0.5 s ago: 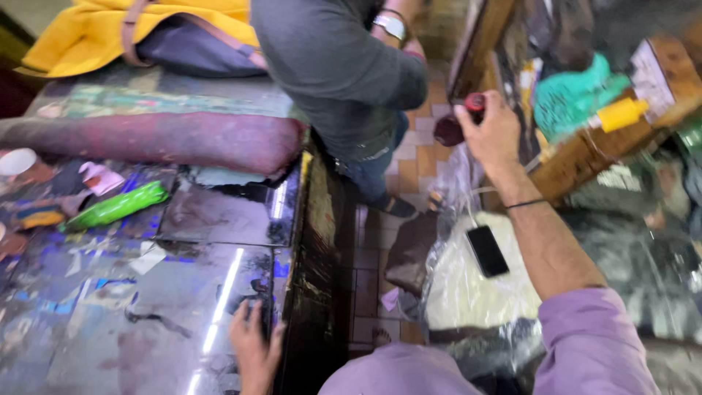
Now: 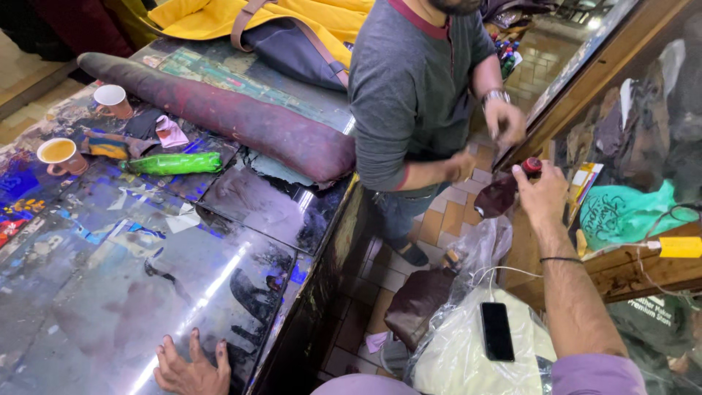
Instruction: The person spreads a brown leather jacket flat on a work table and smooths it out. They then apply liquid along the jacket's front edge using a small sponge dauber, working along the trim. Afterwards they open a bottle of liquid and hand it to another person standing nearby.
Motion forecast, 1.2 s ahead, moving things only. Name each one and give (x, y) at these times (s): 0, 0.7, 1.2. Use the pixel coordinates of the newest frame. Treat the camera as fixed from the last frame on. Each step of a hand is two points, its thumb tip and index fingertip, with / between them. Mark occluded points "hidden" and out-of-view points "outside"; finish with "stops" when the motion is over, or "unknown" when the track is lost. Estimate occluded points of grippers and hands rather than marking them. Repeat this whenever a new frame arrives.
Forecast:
dark red liquid bottle: (506, 190) (474, 188) (500, 154)
right hand: (514, 169)/(533, 166) (484, 165)/(500, 162) (449, 255)/(470, 237)

